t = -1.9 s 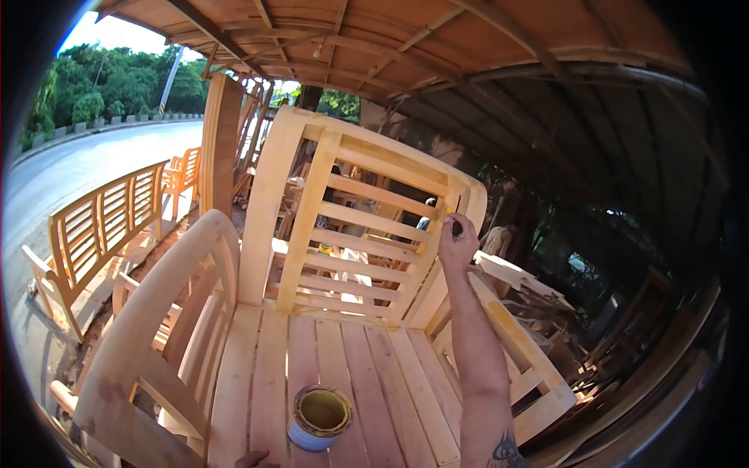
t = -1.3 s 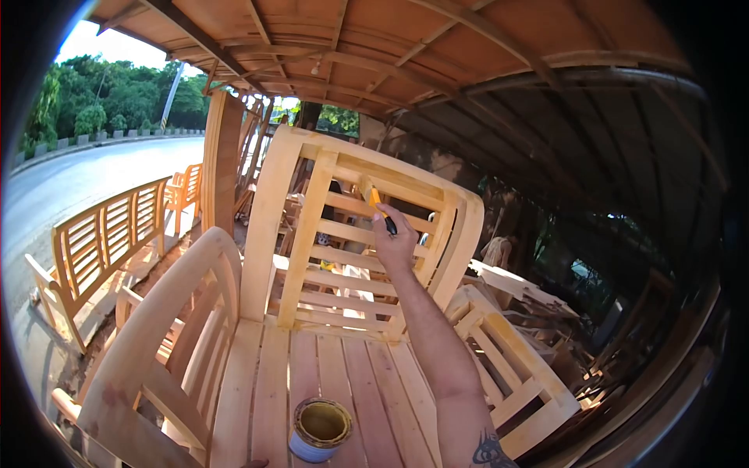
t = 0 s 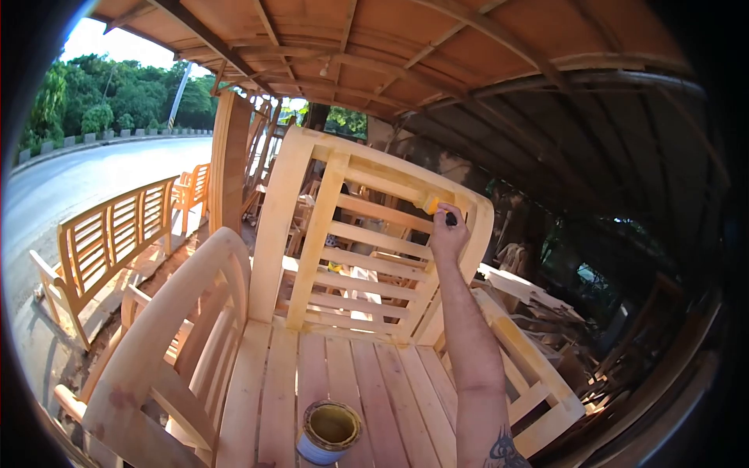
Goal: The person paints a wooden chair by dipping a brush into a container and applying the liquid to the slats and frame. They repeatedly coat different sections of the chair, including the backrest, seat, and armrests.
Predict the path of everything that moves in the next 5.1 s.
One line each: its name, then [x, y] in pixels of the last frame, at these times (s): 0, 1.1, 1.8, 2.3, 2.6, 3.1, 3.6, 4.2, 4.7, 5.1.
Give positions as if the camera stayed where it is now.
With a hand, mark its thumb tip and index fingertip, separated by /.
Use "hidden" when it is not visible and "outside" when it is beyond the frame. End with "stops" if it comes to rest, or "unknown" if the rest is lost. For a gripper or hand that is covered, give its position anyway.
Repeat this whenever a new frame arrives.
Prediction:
paintbrush with yellow and black handle: [435, 207] [459, 199] [362, 172] [379, 173] [436, 204] [449, 215] [428, 218] [463, 250] [439, 251] [413, 254]
right hand: [441, 209]/[442, 205] [459, 186]/[470, 194] [373, 151]/[377, 166] [390, 154]/[397, 167] [438, 186]/[451, 191] [447, 213]/[452, 207] [428, 223]/[428, 215] [471, 252]/[472, 247] [432, 261]/[435, 255] [413, 275]/[414, 264]

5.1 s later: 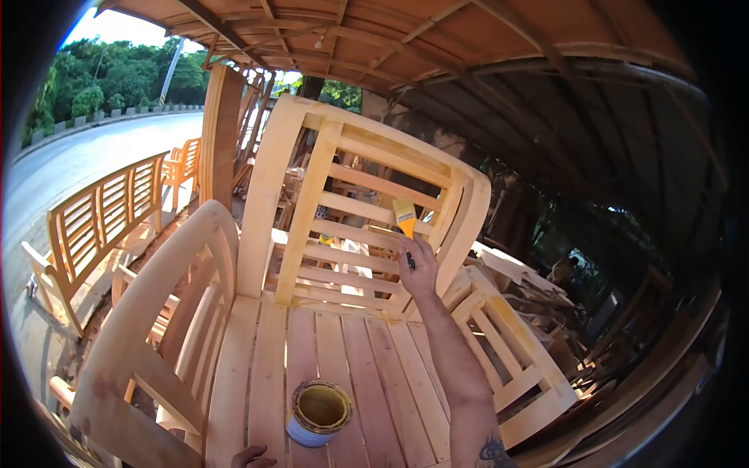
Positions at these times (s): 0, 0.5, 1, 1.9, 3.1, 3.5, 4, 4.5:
paintbrush with yellow and black handle: [407, 227] [406, 217] [394, 212] [371, 206] [466, 394] [458, 406] [455, 414] [448, 413]
left hand: outside/[269, 460] outside/[270, 460] outside/[269, 461] outside/[270, 460] outside/[285, 459] outside/[276, 459] outside/[271, 458] outside/[281, 461]
right hand: [406, 249]/[408, 238] [394, 232]/[398, 223] [387, 237]/[388, 228] [358, 231]/[359, 223] [461, 416]/[466, 409] [458, 426]/[462, 420] [457, 432]/[458, 426] [451, 429]/[453, 424]

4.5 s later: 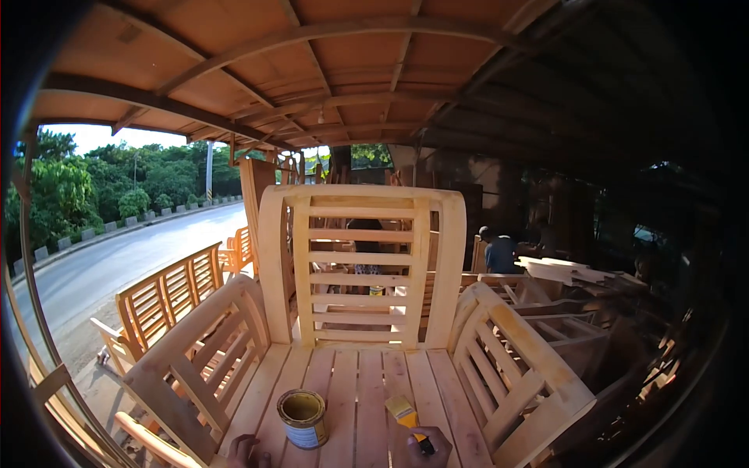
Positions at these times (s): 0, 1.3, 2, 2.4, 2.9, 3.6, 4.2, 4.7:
paintbrush with yellow and black handle: [410, 421] [299, 383] [317, 381] [301, 378] [351, 355] [458, 246] [438, 219] [442, 220]
left hand: [267, 455]/[253, 437] [306, 438]/[291, 395] [303, 435]/[289, 394] stops
right hand: [412, 437]/[416, 432] [301, 380]/[306, 375] [326, 372]/[327, 367] [320, 376]/[310, 370] [374, 351]/[369, 340] [462, 259]/[466, 254] [432, 234]/[436, 225] [434, 233]/[438, 224]

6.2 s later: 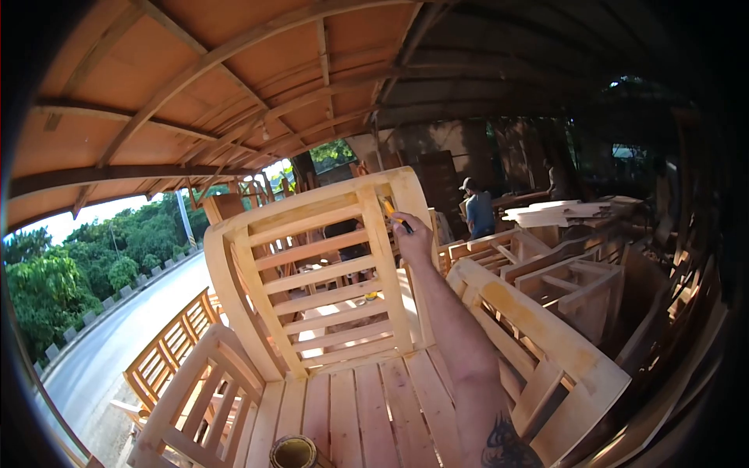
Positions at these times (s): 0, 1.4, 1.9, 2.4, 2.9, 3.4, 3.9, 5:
paintbrush with yellow and black handle: [390, 209] [390, 206] [389, 204] [386, 195] [397, 204] [375, 199] [357, 193] [354, 199]
open paint can: [296, 455] [295, 455] [294, 457] [294, 458] [293, 460] [300, 462] [282, 458] [272, 455]
left hand: [310, 461]/[277, 422] [308, 463]/[274, 424] [306, 465]/[273, 427] outside/[272, 429] outside/[270, 435] outside/[268, 447] outside/[252, 443] outside/[249, 443]
right hand: [397, 224]/[396, 213] [392, 222]/[393, 213] [391, 222]/[393, 212] [391, 211]/[392, 201] [402, 215]/[405, 207] [373, 198]/[377, 188] [356, 200]/[361, 187] [355, 207]/[358, 193]

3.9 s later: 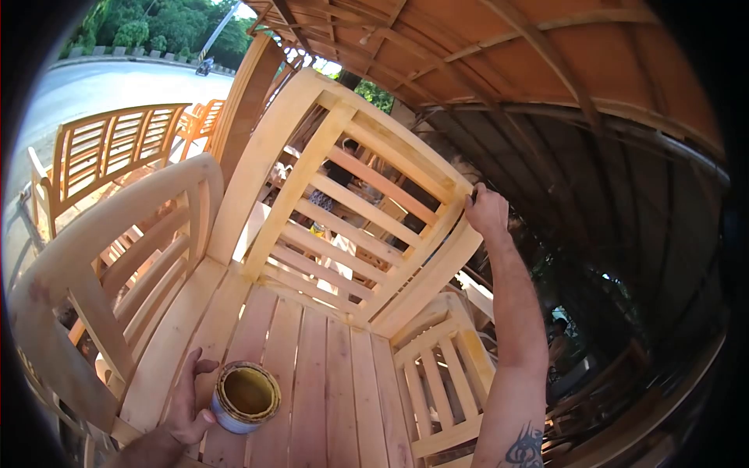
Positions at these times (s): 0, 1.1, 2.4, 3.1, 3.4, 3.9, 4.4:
paintbrush with yellow and black handle: [473, 195] [466, 197] [464, 213] [468, 210] [472, 212] [462, 221] [484, 210]
left hand: [216, 420]/[194, 350] [198, 406]/[191, 350] [201, 404]/[196, 350] [202, 405]/[195, 350] stops
right hand: [468, 199]/[478, 195] [462, 202]/[472, 196] [460, 215]/[471, 208] [463, 210]/[473, 206] [464, 216]/[473, 211] [449, 229]/[459, 225] [489, 214]/[490, 208]

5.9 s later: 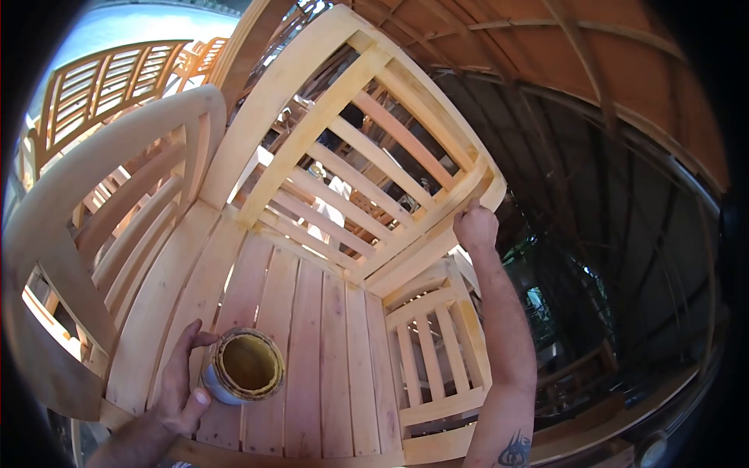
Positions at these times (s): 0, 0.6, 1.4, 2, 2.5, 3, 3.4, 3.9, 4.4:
paintbrush with yellow and black handle: [470, 207] [479, 216] [318, 344] [292, 350] [333, 345] [336, 358] [312, 338] [382, 333] [321, 364]
left hand: [208, 396]/[193, 323] [209, 395]/[192, 321] [245, 413]/[209, 330] stops
right hand: [459, 213]/[468, 213] [467, 219]/[475, 216] [344, 343]/[349, 324] [305, 348]/[305, 337] [359, 345]/[359, 330] [366, 367]/[361, 349] [333, 339]/[336, 323] [421, 336]/[409, 327] [361, 357]/[356, 349]

